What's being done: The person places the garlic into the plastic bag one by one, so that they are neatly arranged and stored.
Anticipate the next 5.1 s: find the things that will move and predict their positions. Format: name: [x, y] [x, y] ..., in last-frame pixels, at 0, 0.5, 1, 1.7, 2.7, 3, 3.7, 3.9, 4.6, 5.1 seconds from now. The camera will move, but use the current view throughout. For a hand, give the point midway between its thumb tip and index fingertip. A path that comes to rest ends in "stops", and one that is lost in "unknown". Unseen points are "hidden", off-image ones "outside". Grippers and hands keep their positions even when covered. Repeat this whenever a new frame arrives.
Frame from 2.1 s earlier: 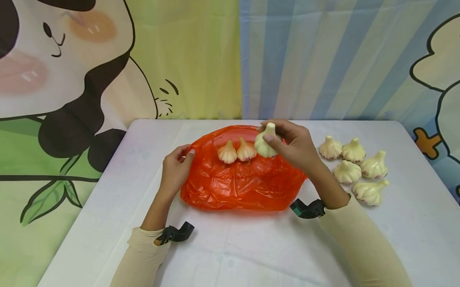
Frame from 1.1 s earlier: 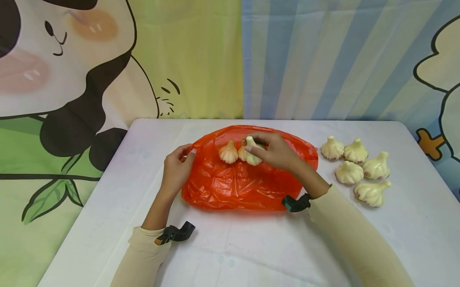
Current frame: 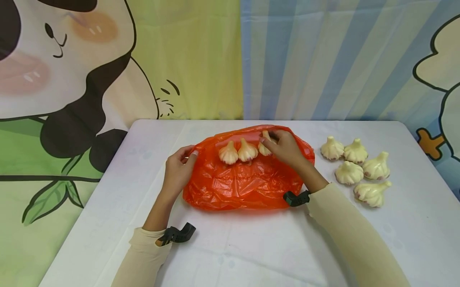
right hand: [260, 136] [262, 141] [261, 136] [263, 137] [272, 144] [289, 146] [340, 158] [352, 161] [405, 175] [388, 187]

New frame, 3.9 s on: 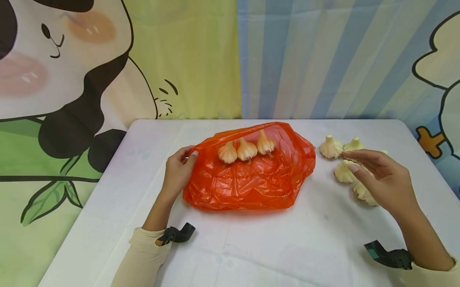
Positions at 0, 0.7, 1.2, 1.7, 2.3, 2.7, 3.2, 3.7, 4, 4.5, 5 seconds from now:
white garlic bulb: [364, 195] [364, 195] [364, 195] [369, 193] [368, 185] [346, 178] [312, 163] [282, 157] [267, 157] [247, 159] [232, 165]
right hand: [350, 160] [404, 174] [387, 186] [374, 188] [374, 180] [351, 173] [316, 157] [283, 151] [268, 153] [245, 155] [230, 162]

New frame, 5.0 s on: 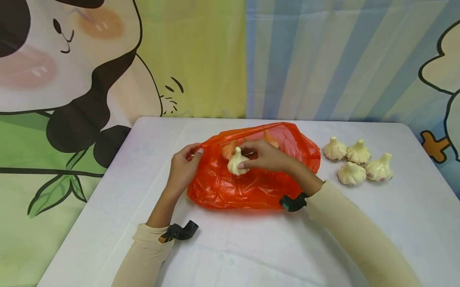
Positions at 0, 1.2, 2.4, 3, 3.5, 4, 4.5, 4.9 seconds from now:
white garlic bulb: [238, 163] [231, 173] stops
right hand: [235, 161] [226, 168] [254, 162] [273, 165] [297, 167] [330, 164] [359, 164] [361, 167]

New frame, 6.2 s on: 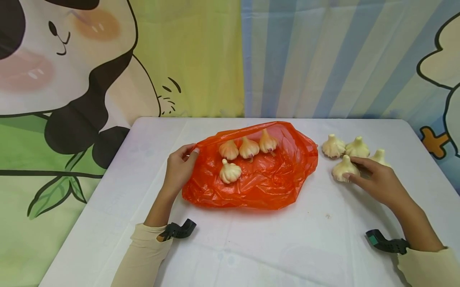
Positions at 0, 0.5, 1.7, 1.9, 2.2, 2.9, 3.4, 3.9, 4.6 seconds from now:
white garlic bulb: [345, 170] [343, 169] [325, 153] [316, 151] [307, 150] [274, 155] [258, 154] [253, 160] [245, 162]
right hand: [346, 168] [346, 167] [330, 150] [322, 150] [312, 149] [276, 151] [258, 150] [252, 157] [250, 158]

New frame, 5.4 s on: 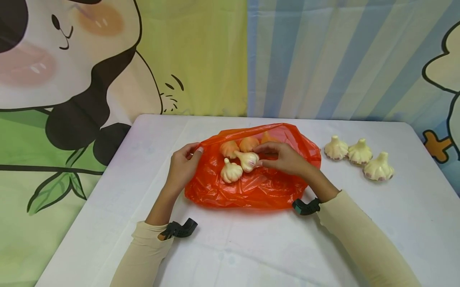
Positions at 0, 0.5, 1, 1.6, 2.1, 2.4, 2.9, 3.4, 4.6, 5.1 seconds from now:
white garlic bulb: [379, 167] [379, 167] [379, 167] [379, 167] [379, 167] [379, 167] [379, 167] [379, 167] [380, 166] [384, 155]
right hand: [255, 157] [256, 158] [264, 158] [296, 155] [324, 157] [342, 158] [377, 156] [399, 158] [384, 164] [388, 152]

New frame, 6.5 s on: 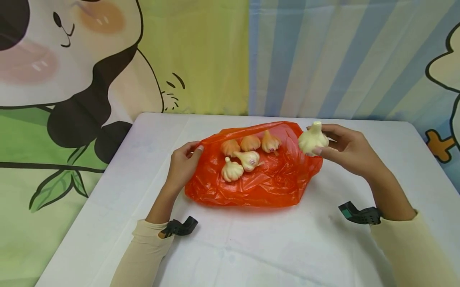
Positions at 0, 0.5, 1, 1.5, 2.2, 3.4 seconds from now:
white garlic bulb: [313, 140] [285, 143] [269, 147] [272, 153] [278, 159] [272, 161]
right hand: [313, 140] [285, 142] [268, 145] [271, 151] [277, 158] [291, 155]

